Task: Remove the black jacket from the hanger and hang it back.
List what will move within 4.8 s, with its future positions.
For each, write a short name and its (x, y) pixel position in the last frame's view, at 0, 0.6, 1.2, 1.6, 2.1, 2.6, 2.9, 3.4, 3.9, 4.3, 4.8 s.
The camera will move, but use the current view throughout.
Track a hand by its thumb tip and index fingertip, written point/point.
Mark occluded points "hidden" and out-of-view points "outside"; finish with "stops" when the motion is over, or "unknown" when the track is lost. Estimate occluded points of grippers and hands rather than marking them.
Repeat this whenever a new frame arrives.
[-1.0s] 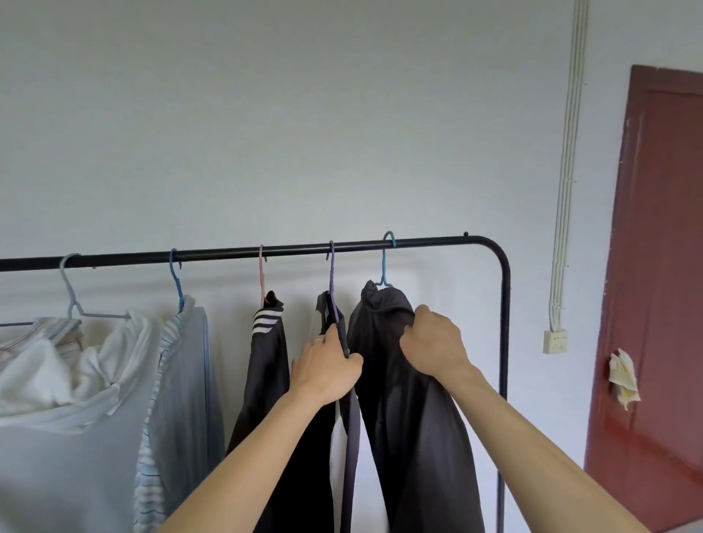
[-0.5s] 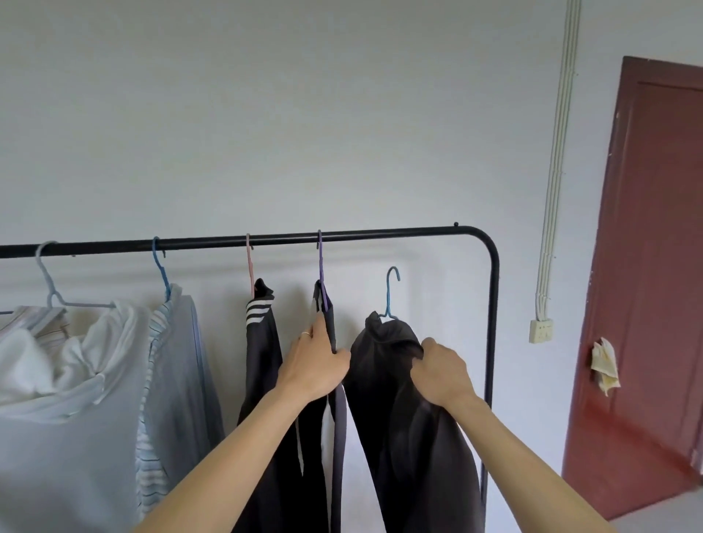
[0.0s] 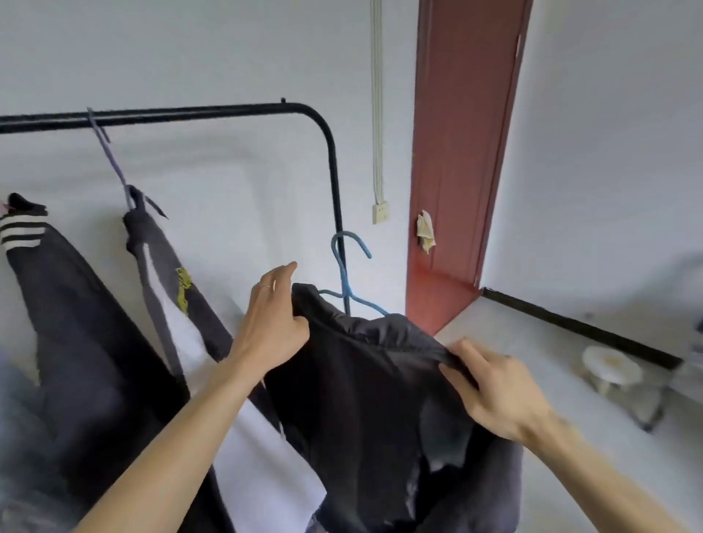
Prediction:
black jacket on blue hanger: (390, 429) outside outside (550, 513) (466, 446) (324, 298) (282, 280) (285, 298) (276, 306) (279, 306) (286, 306)
black and white jacket on purple hanger: (225, 401) (225, 401) (225, 401) (225, 401) (225, 401) (206, 348) (183, 341) (194, 347) (195, 354) (206, 351) (210, 350)
left hand: (292, 316)/(290, 259) (490, 451)/(483, 453) (489, 446)/(483, 416) (478, 369)/(471, 370) (382, 304)/(370, 267) (217, 266)/(162, 223) (194, 260)/(149, 237) (184, 265)/(160, 238) (185, 271)/(171, 244) (181, 268)/(166, 239) (184, 268)/(165, 233)
right hand: (445, 365)/(447, 360) (546, 440)/(547, 463) (580, 502)/(576, 496) (594, 454)/(602, 449) (467, 333)/(491, 359) (318, 199)/(326, 219) (272, 177)/(281, 191) (275, 231)/(286, 241) (277, 241)/(279, 243) (276, 235)/(277, 238) (277, 251)/(288, 253)

